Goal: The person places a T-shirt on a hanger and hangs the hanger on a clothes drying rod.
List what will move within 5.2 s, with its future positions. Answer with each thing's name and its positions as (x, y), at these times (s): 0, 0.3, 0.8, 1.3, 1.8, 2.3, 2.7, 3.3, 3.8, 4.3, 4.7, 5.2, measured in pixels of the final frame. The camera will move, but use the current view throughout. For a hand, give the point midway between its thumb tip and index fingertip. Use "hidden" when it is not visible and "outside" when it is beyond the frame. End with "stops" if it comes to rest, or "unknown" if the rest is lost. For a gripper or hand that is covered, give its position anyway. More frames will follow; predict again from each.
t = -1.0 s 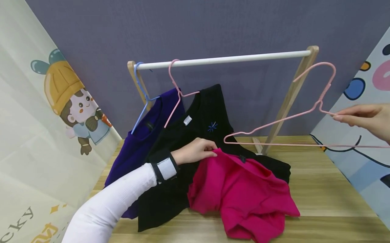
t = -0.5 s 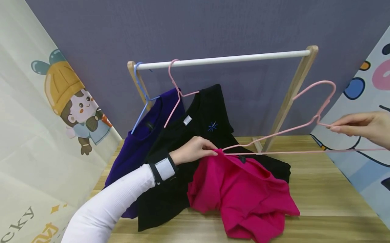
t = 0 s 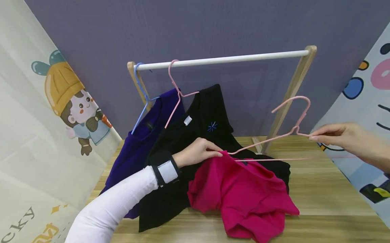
pink clothes hanger: (296, 130) (282, 133) (269, 142) (249, 146) (241, 145) (239, 144) (237, 143) (230, 139) (223, 139) (218, 142) (217, 146) (217, 150)
left hand: (225, 155) (228, 159) (231, 158) (235, 158) (236, 156) (236, 153) (235, 151) (229, 148) (222, 148) (218, 150) (216, 155) (216, 159)
right hand: (314, 137) (301, 143) (288, 150) (267, 155) (259, 154) (265, 156) (267, 156) (278, 177) (286, 181) (296, 177) (306, 175) (306, 166)

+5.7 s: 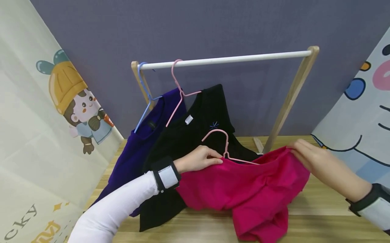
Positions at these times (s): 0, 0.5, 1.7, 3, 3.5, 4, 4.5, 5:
pink clothes hanger: (226, 154) (235, 154) (244, 156) (284, 163) (287, 159) (281, 141) (293, 106) (293, 76)
magenta T-shirt: (249, 192) (248, 195) (249, 200) (274, 215) (277, 208) (271, 196) (275, 181) (275, 162)
left hand: (225, 162) (234, 162) (232, 167) (227, 168) (233, 148) (241, 124) (244, 111) (237, 125)
right hand: (294, 154) (266, 155) (264, 171) (310, 193) (332, 214) unknown

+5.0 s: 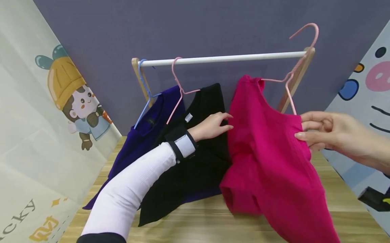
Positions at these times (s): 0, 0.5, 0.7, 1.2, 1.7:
pink clothes hanger: (289, 76) (282, 64) (280, 67) (273, 81) (267, 86)
magenta T-shirt: (271, 159) (270, 145) (267, 144) (262, 149) (255, 152)
left hand: (235, 122) (229, 133) (228, 135) (225, 142) (225, 150)
right hand: (299, 130) (292, 103) (289, 104) (283, 117) (275, 123)

